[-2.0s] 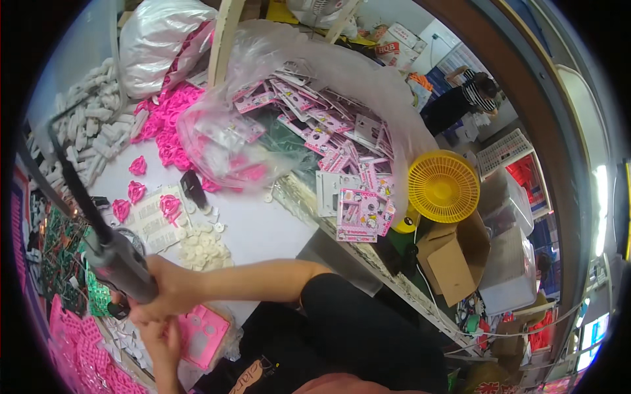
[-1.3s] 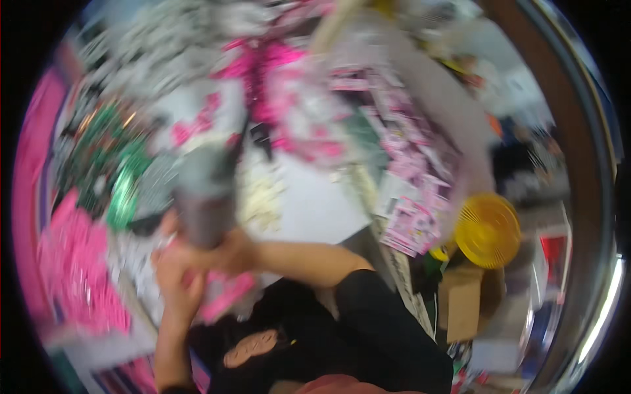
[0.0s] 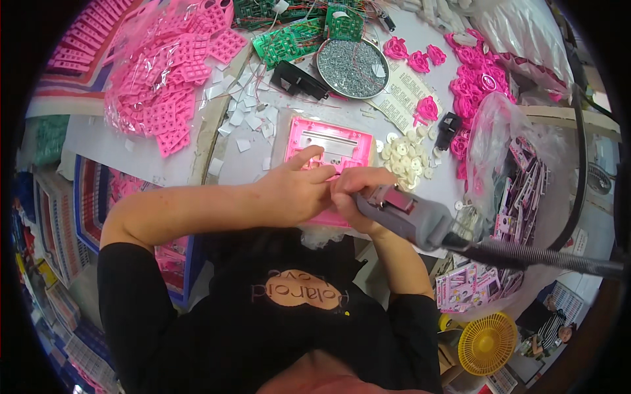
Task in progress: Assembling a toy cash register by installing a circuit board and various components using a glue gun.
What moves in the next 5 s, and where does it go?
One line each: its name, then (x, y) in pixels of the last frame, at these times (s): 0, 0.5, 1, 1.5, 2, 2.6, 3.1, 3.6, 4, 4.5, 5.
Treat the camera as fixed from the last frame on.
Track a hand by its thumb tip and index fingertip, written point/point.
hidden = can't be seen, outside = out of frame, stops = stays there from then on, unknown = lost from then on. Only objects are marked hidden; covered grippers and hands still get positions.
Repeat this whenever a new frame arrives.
grey electric screwdriver: (406, 215) (518, 142) (518, 68) stops
pink keypad button sheet: (227, 46) (227, 46) (228, 46) (270, 105) (292, 177) (303, 168) stops
brown-backed green circuit board with wires: (344, 24) (344, 24) (344, 24) (344, 24) (344, 24) (344, 24) (344, 24) (356, 14) (325, 1) (329, 112) (280, 124)
left hand: (319, 205)/(319, 202) (224, 127)/(227, 107) (224, 62)/(221, 51) (241, 90)/(255, 99) (280, 183)/(292, 184) (249, 175)/(254, 165) (229, 61)/(230, 54) (342, 10)/(332, 15) (287, 22)/(287, 12) (284, 146)/(296, 121) (263, 136)/(295, 120)
right hand: (329, 197)/(339, 185) (464, 134)/(486, 108) (443, 178)/(470, 155) (362, 181)/(365, 162) (311, 201)/(300, 185) (320, 165)/(322, 146) (287, 232)/(296, 166) (286, 230)/(295, 164) (337, 161)/(320, 129) (352, 129)/(336, 109) (336, 165)/(323, 166)

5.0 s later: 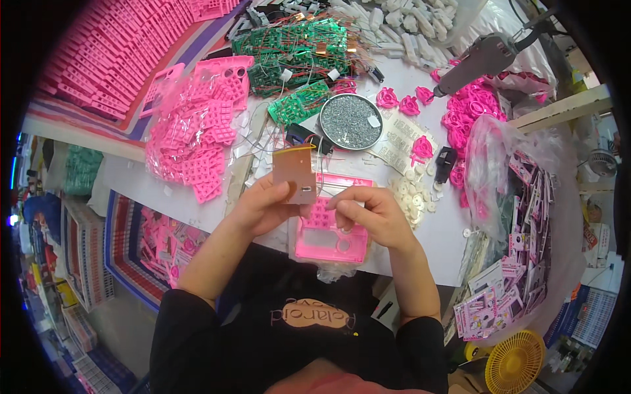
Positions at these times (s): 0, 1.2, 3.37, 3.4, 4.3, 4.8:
brown-backed green circuit board with wires: (294, 175) (325, 223) (324, 209) stops
left hand: (282, 185)/(307, 172) (312, 232)/(322, 224) (314, 257)/(315, 230) (314, 257)/(315, 230) (361, 118)/(358, 117) (347, 187)/(336, 182)
right hand: (340, 205)/(331, 207) (431, 257)/(447, 237) (338, 218)/(340, 191) (333, 231)/(331, 205) (318, 248)/(325, 221) (331, 242)/(328, 214)

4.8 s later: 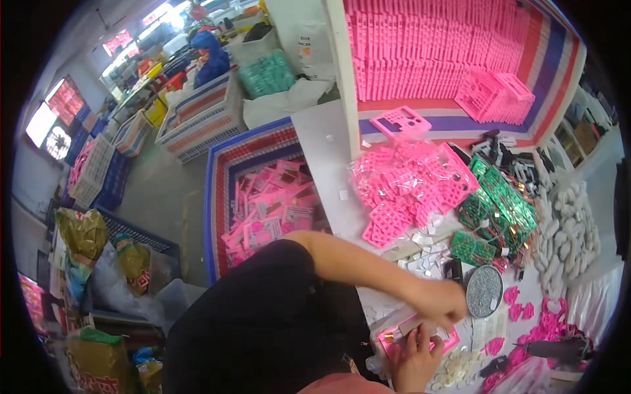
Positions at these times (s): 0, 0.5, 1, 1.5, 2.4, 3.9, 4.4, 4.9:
grey electric screwdriver: (559, 350) (559, 350) (559, 350) (533, 347) (486, 362) (484, 358) (488, 360) (480, 360)
left hand: (449, 330)/(446, 320) (500, 283)/(498, 280) (400, 334)/(410, 331) (399, 331)/(408, 329) (404, 341)/(421, 334) (411, 340)/(416, 335) (410, 342)/(422, 336) (410, 341)/(417, 335)
right hand: (399, 348)/(419, 332) (400, 351)/(419, 333) (402, 355)/(414, 338) (515, 348)/(532, 323) (450, 351)/(468, 340) (448, 346)/(462, 336) (457, 343)/(472, 335) (447, 333)/(458, 331)

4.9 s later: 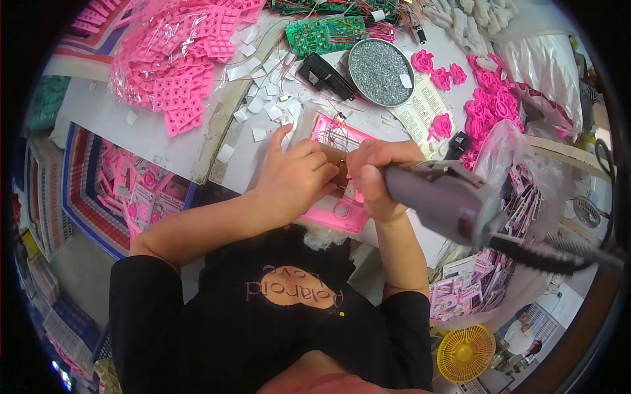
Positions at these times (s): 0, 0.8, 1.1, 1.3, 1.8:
grey electric screwdriver: (442, 200) (446, 185) (510, 207) (485, 199) (474, 185)
left hand: (330, 187)/(330, 176) (321, 193)/(324, 182) (375, 78)/(375, 71) (381, 70)/(375, 66) (373, 74)/(367, 71)
right hand: (360, 166)/(373, 152) (370, 169)/(386, 142) (452, 189)/(461, 150) (415, 170)/(434, 154) (417, 174)/(436, 153)

